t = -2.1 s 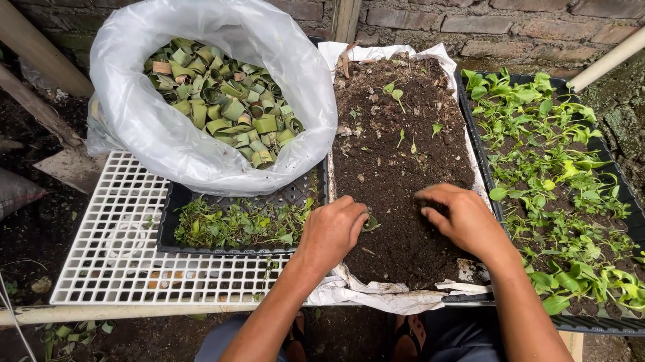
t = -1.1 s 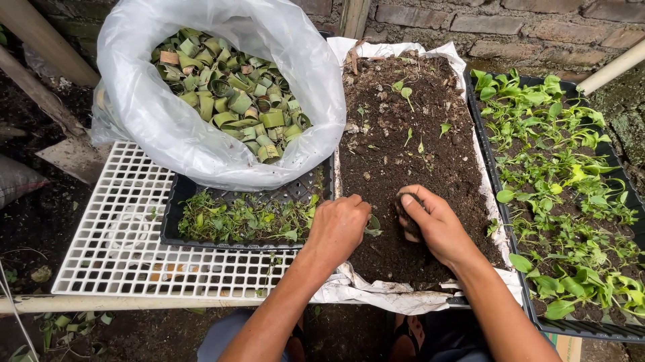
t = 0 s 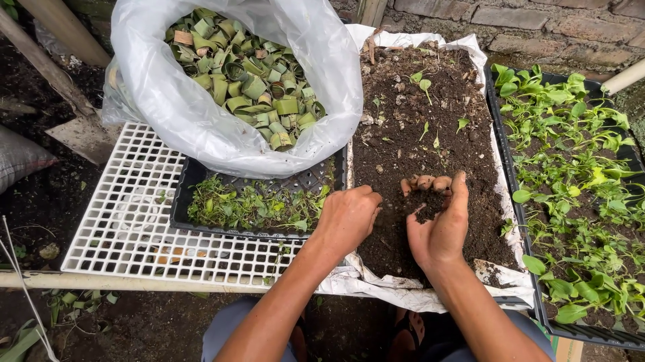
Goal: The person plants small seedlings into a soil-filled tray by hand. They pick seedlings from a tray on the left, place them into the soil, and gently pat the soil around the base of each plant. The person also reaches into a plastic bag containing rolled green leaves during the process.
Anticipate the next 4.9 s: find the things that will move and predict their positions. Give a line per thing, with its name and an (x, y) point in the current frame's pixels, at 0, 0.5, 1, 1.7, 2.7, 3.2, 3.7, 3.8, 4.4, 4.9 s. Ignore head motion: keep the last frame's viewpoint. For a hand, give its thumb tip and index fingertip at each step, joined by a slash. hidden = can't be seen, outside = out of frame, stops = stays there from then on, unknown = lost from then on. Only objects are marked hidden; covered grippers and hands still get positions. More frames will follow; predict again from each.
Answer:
rolled green leaf ring pot with seedling: (380, 215) (382, 208) (384, 210) (381, 212) (392, 218) (391, 219) (386, 220) (387, 219) hidden hidden
left hand: (371, 208)/(373, 210) (375, 207)/(381, 202) (377, 208)/(383, 204) (378, 209)/(384, 205) (380, 220)/(385, 216) (375, 224)/(381, 220) (374, 219)/(375, 220) (375, 219)/(377, 219) (384, 217)/(386, 208) (383, 217)/(384, 217)
right hand: (467, 176)/(441, 190) (402, 227)/(391, 214) (410, 236)/(391, 220) (403, 240)/(381, 224) (411, 235)/(407, 204) (413, 266)/(406, 252) (401, 218)/(388, 204) (403, 217)/(391, 200) (405, 247)/(385, 214) (407, 247)/(387, 216)

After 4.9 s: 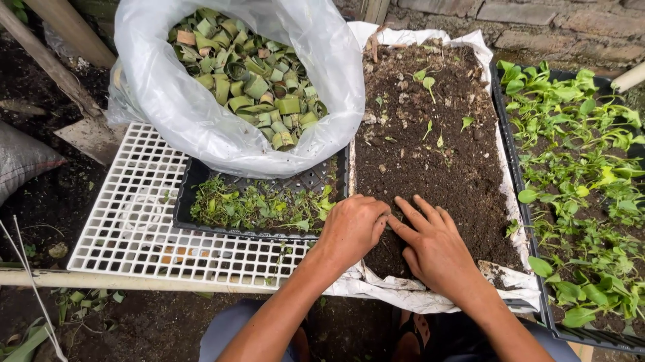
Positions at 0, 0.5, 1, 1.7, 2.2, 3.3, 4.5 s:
rolled green leaf ring pot with seedling: hidden (391, 220) (391, 220) (402, 237) (566, 188) (625, 193) hidden
left hand: (385, 218)/(386, 218) (382, 220)/(386, 219) (379, 220)/(381, 225) (390, 235)/(397, 227) (389, 228)/(389, 203) stops
right hand: (409, 248)/(389, 217) (419, 244)/(392, 212) (402, 237)/(394, 206) (404, 249)/(401, 224) (571, 207)/(573, 180) (616, 208)/(606, 190) (637, 218)/(633, 206)

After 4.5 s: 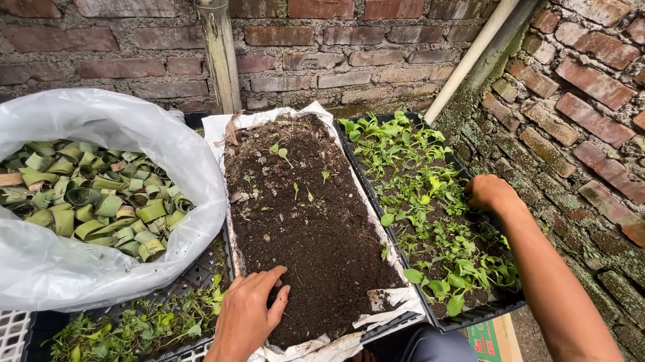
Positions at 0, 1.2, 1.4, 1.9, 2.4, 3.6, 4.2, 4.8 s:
left hand: (287, 288)/(284, 268) (288, 288)/(283, 268) (287, 288)/(284, 268) (287, 288)/(284, 269) (287, 288)/(284, 270) (288, 288)/(285, 269) (297, 289)/(298, 269) (273, 258)/(276, 239)
right hand: (470, 205)/(466, 197) (474, 190)/(481, 191) (470, 189)/(466, 182) (473, 200)/(473, 202) (472, 208)/(465, 211) (477, 206)/(473, 209) (431, 215)/(419, 194) (324, 290)/(310, 272)

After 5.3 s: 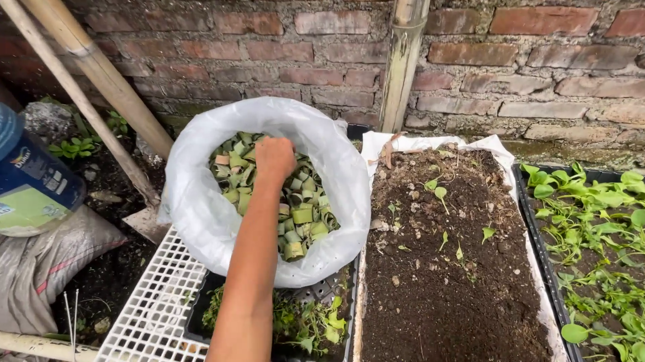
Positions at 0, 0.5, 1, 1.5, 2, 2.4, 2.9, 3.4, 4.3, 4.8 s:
rolled green leaf ring pot: hidden hidden (380, 322) outside outside outside stops
small green seedling: hidden hidden hidden hidden hidden (324, 339) (304, 310) (316, 325) (289, 323) (315, 334)
left hand: (285, 153)/(288, 154) (279, 159)/(278, 154) (375, 333)/(377, 329) outside outside (296, 338)/(325, 323) (304, 317)/(306, 321) (320, 334)/(325, 326) (286, 329)/(292, 318) (302, 338)/(301, 308)

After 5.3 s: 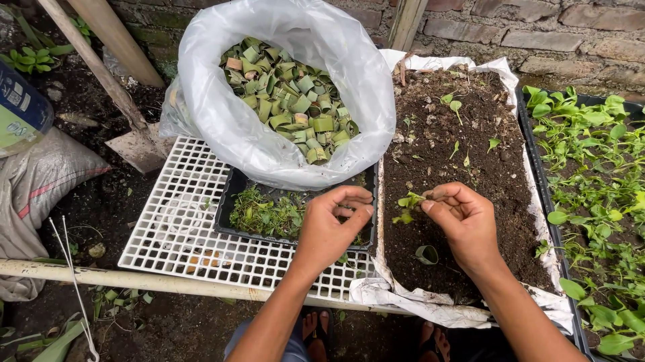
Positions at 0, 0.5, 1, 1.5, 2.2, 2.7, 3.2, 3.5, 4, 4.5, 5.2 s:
rolled green leaf ring pot: (426, 254) (426, 254) (426, 254) (426, 254) (426, 254) (426, 254) (426, 254) (426, 254) (416, 237) (413, 233) (413, 233)
small green seedling: (407, 207) (407, 218) (394, 232) (402, 227) (406, 239) (408, 247) (384, 225) (403, 231) (408, 227) (401, 224) (402, 224)
left hand: (371, 209)/(371, 196) (402, 229)/(404, 220) (402, 230)/(408, 222) (406, 236)/(404, 224) (419, 251)/(432, 218) (419, 249)/(424, 235) (392, 227)/(395, 217) (407, 230)/(415, 226) (409, 225)/(417, 222) (400, 222)/(406, 221) (403, 223)/(408, 221)
right hand: (426, 204)/(431, 196) (450, 208)/(454, 204) (460, 211)/(467, 204) (420, 234)/(415, 227) (420, 249)/(414, 242) (423, 242)/(420, 238) (472, 225)/(472, 206) (438, 247)/(434, 232) (425, 247)/(415, 234) (454, 270)/(453, 270) (442, 253)/(439, 247)

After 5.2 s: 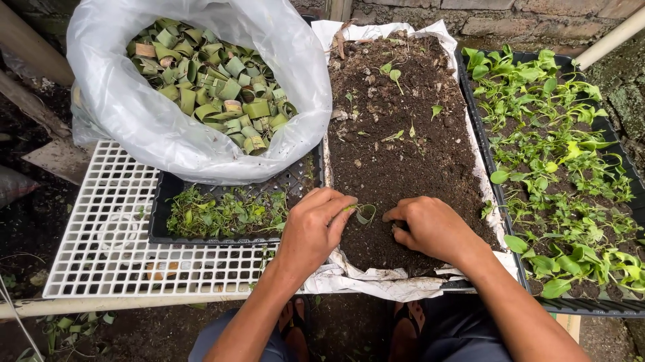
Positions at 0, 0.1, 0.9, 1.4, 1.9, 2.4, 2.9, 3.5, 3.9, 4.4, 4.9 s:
small green seedling: (350, 208) (349, 209) (348, 198) (354, 198) (366, 209) (367, 210) (368, 212) (366, 208) (364, 206) (363, 202) hidden
left hand: (350, 207)/(356, 205) (351, 208)/(356, 204) (345, 199)/(351, 194) (352, 198)/(358, 194) (361, 208)/(369, 205) (363, 211)/(365, 214) (361, 214)/(365, 218) (358, 215)/(362, 218) (357, 213)/(362, 213) (357, 209)/(365, 207) (356, 204)/(362, 202)
right hand: (396, 230)/(393, 225) (394, 229)/(395, 225) (390, 183)/(386, 169) (391, 76)/(392, 54) (414, 206)/(419, 187) (393, 242)/(402, 210) (378, 248)/(384, 247) (411, 161)/(397, 171) (425, 170)/(406, 179) (429, 175)/(401, 182) (379, 224)/(367, 214)

